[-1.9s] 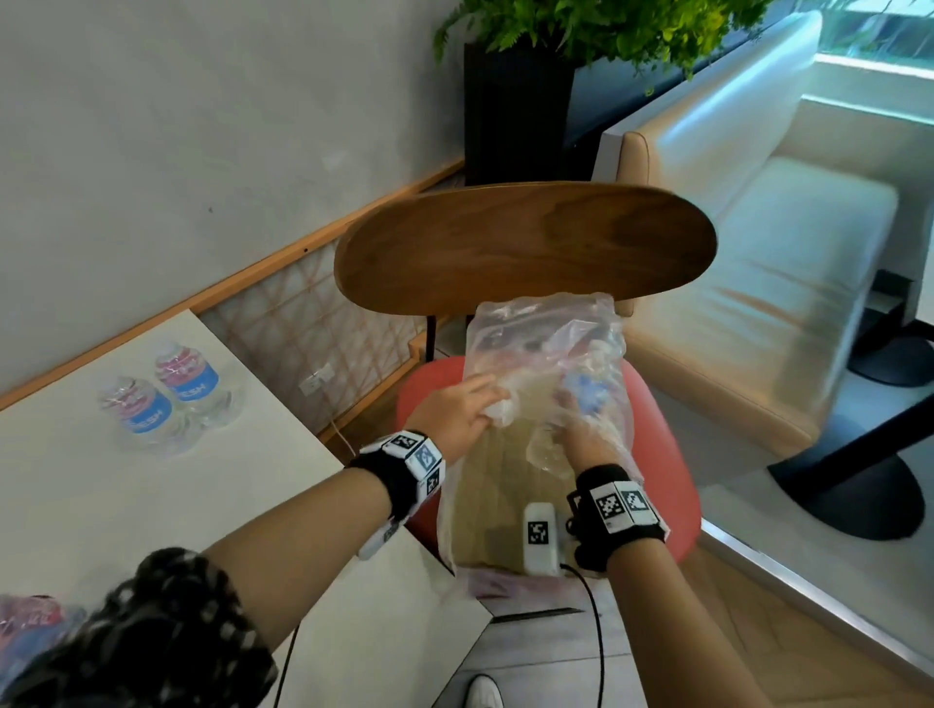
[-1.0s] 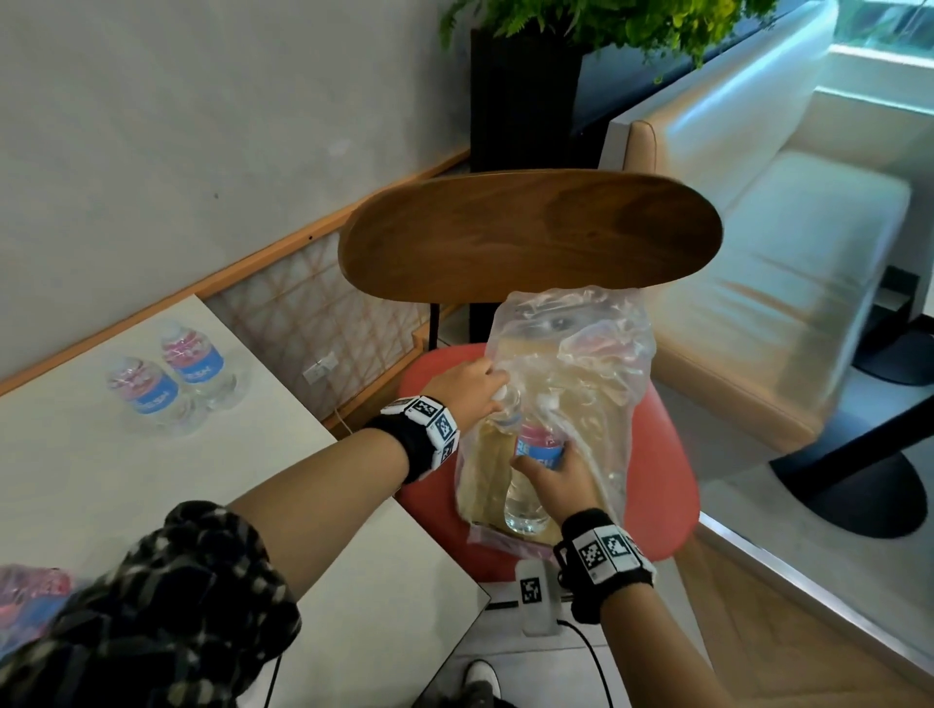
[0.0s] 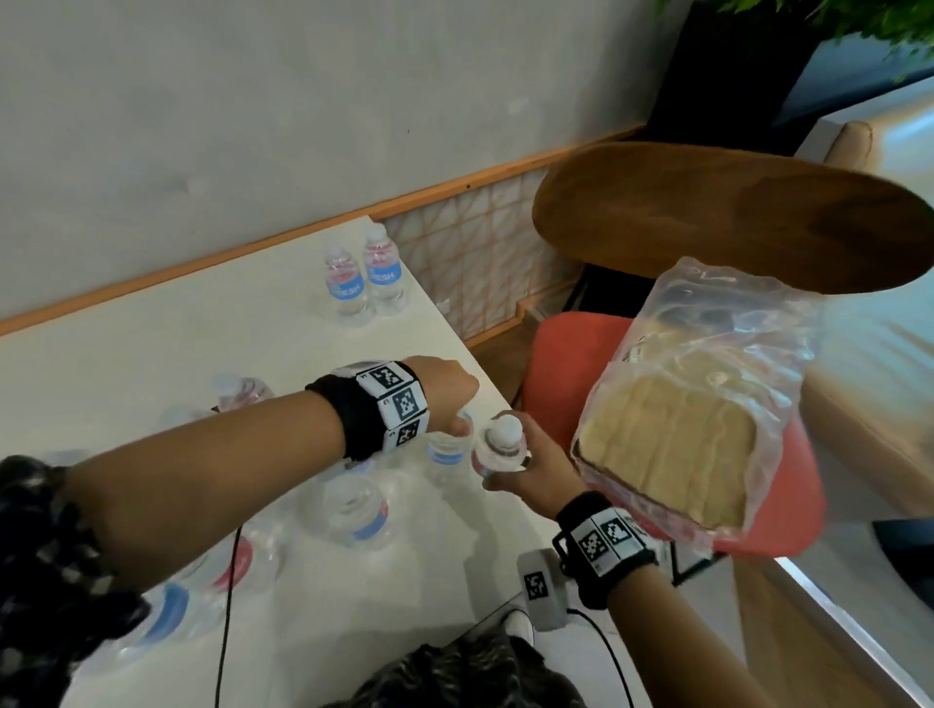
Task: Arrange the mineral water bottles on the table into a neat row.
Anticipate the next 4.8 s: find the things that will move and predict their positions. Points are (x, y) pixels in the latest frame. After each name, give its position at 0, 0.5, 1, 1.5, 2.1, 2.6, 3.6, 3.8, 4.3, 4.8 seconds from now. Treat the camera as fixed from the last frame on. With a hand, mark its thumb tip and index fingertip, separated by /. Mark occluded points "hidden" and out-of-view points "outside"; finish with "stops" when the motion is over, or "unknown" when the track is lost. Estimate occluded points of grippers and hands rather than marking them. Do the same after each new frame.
small water bottle: (450, 445) (381, 463) (330, 463) (323, 460) (322, 468) (347, 454) (290, 333) (284, 328) (264, 314) (264, 314)
small water bottle: (499, 450) (440, 464) (378, 501) (335, 515) (389, 470) (422, 432) (393, 383) (383, 373) (368, 378) (307, 359)
small water bottle: (358, 511) (358, 511) (358, 511) (358, 511) (358, 511) (358, 511) (358, 511) (358, 511) (291, 553) (404, 436)
left hand: (471, 426)/(453, 399) (373, 439)/(394, 417) (324, 452)/(357, 434) (323, 445)/(350, 408) (348, 429)/(360, 388) (374, 408)/(363, 410) (298, 302)/(293, 296) (359, 336)/(381, 309) (375, 348)/(380, 339) (304, 322)/(298, 302)
right hand: (485, 487)/(492, 427) (422, 500)/(437, 441) (350, 548)/(374, 474) (336, 543)/(356, 472) (383, 456)/(379, 433) (427, 411)/(415, 386) (397, 365)/(380, 340) (393, 365)/(397, 341) (248, 570)/(235, 524) (372, 425)/(367, 401)

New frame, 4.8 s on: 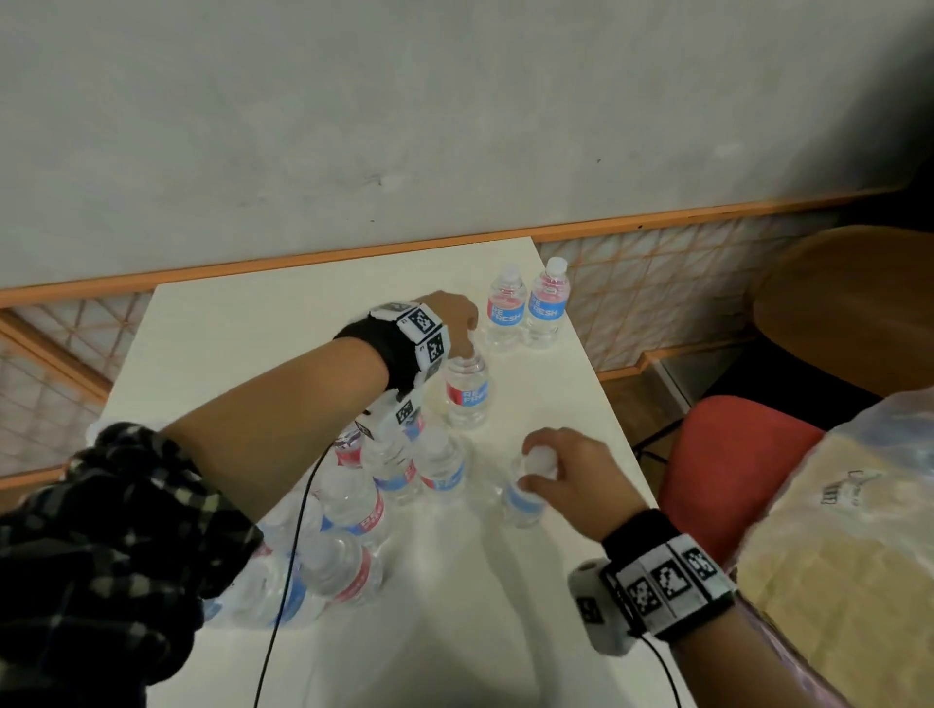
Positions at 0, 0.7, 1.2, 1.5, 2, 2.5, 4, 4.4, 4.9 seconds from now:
small water bottle: (449, 337) (449, 337) (449, 340) (435, 330) (437, 336) (438, 342) (438, 342) (431, 332) (435, 318)
small water bottle: (467, 387) (470, 376) (469, 377) (469, 377) (469, 380) (477, 332) (482, 303) (472, 294) (472, 294)
small water bottle: (528, 486) (535, 410) (533, 406) (532, 401) stops
left hand: (474, 348)/(469, 324) (468, 363)/(464, 336) (443, 325)/(460, 317) (432, 301)/(443, 303) (478, 364)/(484, 344) (480, 308)/(472, 301) (466, 291)/(470, 285) (413, 317)/(413, 297) (434, 306)/(416, 296)
right hand: (522, 483)/(522, 454) (535, 398)/(537, 367) (530, 395)/(533, 364) (528, 389)/(531, 359) stops

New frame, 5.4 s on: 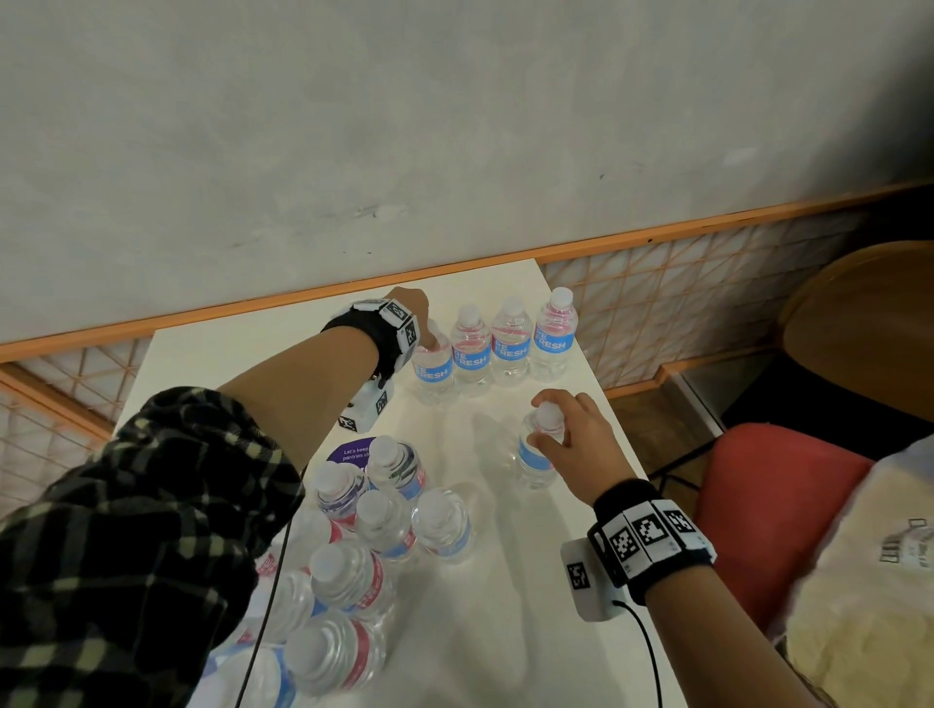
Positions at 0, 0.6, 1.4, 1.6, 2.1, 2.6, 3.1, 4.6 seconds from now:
small water bottle: (539, 445) (535, 456) (557, 427) (564, 402) (571, 382) (569, 376) (566, 375) (550, 393)
small water bottle: (395, 469) (400, 469) (487, 424) (486, 427) (489, 429) (489, 430) (488, 430) (481, 427)
small water bottle: (442, 524) (442, 524) (442, 524) (442, 524) (442, 524) (442, 524) (442, 524) (512, 477)
left hand: (440, 343)/(414, 336) (392, 464)/(374, 438) (496, 409)/(493, 377) (496, 418)/(496, 389) (496, 416)/(498, 387) (497, 414)/(499, 388) (496, 418)/(498, 388) (485, 423)/(486, 393)
right hand: (534, 432)/(534, 399) (532, 432)/(538, 397) (562, 393)/(555, 374) (583, 366)/(556, 347) (584, 351)/(571, 326) (577, 343)/(571, 320) (570, 343)/(567, 323) (508, 474)/(496, 450)

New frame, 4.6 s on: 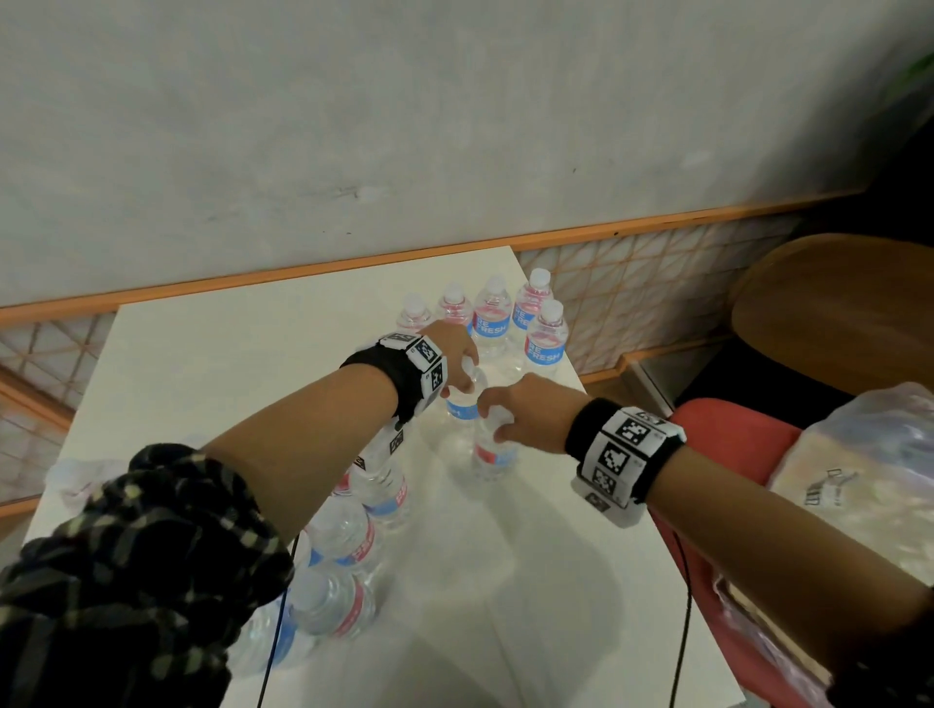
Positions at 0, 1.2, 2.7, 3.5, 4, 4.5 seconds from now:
small water bottle: (464, 397) (460, 377) (467, 364) (468, 359) stops
small water bottle: (495, 441) (506, 360) (506, 354) stops
left hand: (470, 390)/(470, 364) (471, 345)/(457, 346) (467, 343)/(467, 329) (472, 339)/(462, 333) (456, 358)/(444, 325) (380, 462)/(382, 425)
right hand: (494, 434)/(482, 413) (508, 342)/(509, 316) (517, 318)/(507, 317) (520, 316)/(505, 312) (521, 336)/(509, 302) (481, 443)/(480, 423)

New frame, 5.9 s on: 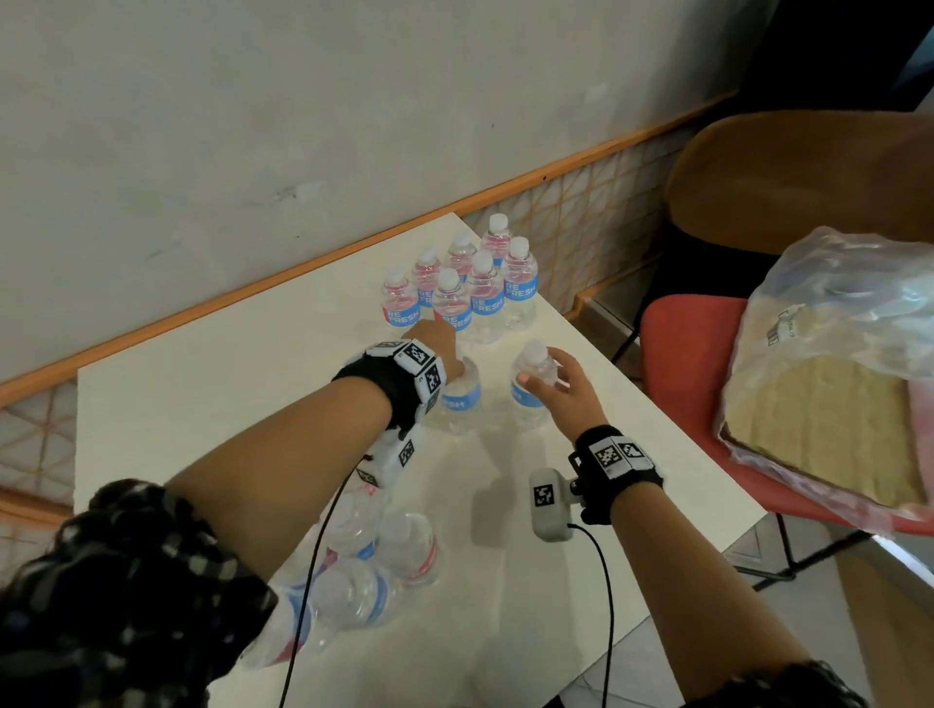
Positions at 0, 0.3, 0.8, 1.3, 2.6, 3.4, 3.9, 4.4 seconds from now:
small water bottle: (460, 391) (441, 377) (413, 357) (421, 344) (418, 336) (418, 335) stops
small water bottle: (533, 382) (529, 379) (538, 343) (542, 328) (537, 319) (541, 308) stops
left hand: (460, 358)/(443, 358) (441, 343)/(422, 341) (407, 325)/(393, 313) (431, 298)/(403, 300) (415, 309)/(407, 288) (411, 303)/(405, 289) (414, 308)/(400, 279) (372, 420)/(373, 390)
right hand: (520, 378)/(541, 352) (506, 412)/(541, 384) (517, 371)/(548, 347) (536, 363)/(549, 339) (523, 354)/(553, 327) (529, 341)/(557, 320) (532, 348)/(568, 321) (448, 500)/(449, 507)

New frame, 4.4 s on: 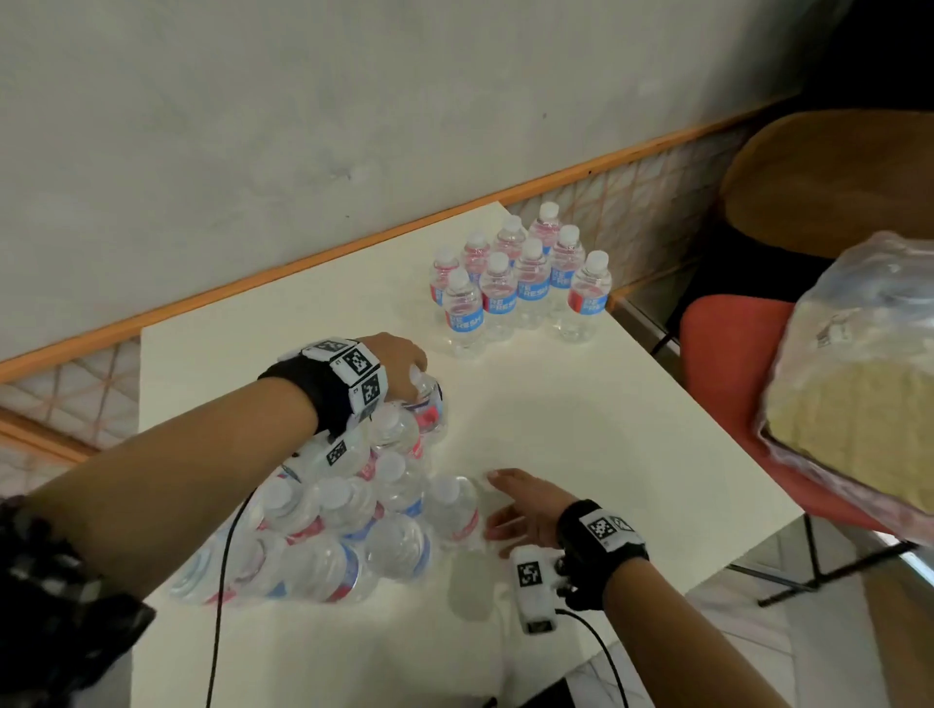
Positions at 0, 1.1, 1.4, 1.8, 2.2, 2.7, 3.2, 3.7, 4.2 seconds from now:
small water bottle: (454, 508) (454, 508) (571, 395) (568, 381) (563, 372) (560, 358) (557, 352) stops
small water bottle: (423, 401) (510, 400) (531, 372) (511, 374) (514, 367) (507, 363) (509, 363) (505, 373) (496, 371)
left hand: (422, 389)/(422, 362) (514, 370)/(513, 352) (541, 367)/(523, 352) (527, 352)/(502, 344) (548, 354)/(502, 339) (537, 383)/(497, 362) (542, 391)/(505, 364) (524, 408)/(495, 367) (517, 403)/(482, 363)
right hand: (487, 473)/(486, 481) (550, 447)/(573, 416) (555, 428)/(580, 403) (549, 414)/(572, 387) (549, 405)/(569, 377) (544, 393)/(564, 362) (541, 391)/(564, 360) (527, 392)/(558, 356) (537, 393)/(569, 359)

